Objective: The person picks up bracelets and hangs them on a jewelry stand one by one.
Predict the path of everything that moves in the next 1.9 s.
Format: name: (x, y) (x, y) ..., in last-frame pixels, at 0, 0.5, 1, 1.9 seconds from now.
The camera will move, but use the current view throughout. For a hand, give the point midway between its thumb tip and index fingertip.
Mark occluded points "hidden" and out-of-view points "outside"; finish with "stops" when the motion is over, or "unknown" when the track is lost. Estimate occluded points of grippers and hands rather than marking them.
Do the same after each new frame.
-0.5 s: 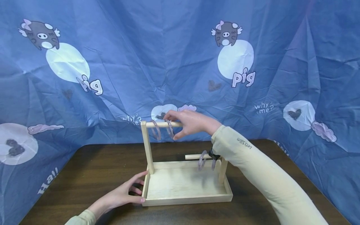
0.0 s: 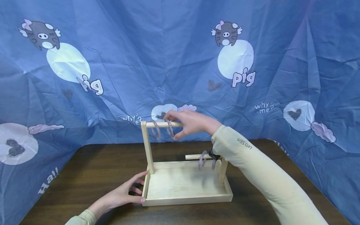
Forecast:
right hand: (168, 129) (168, 129) (172, 126) (190, 125)

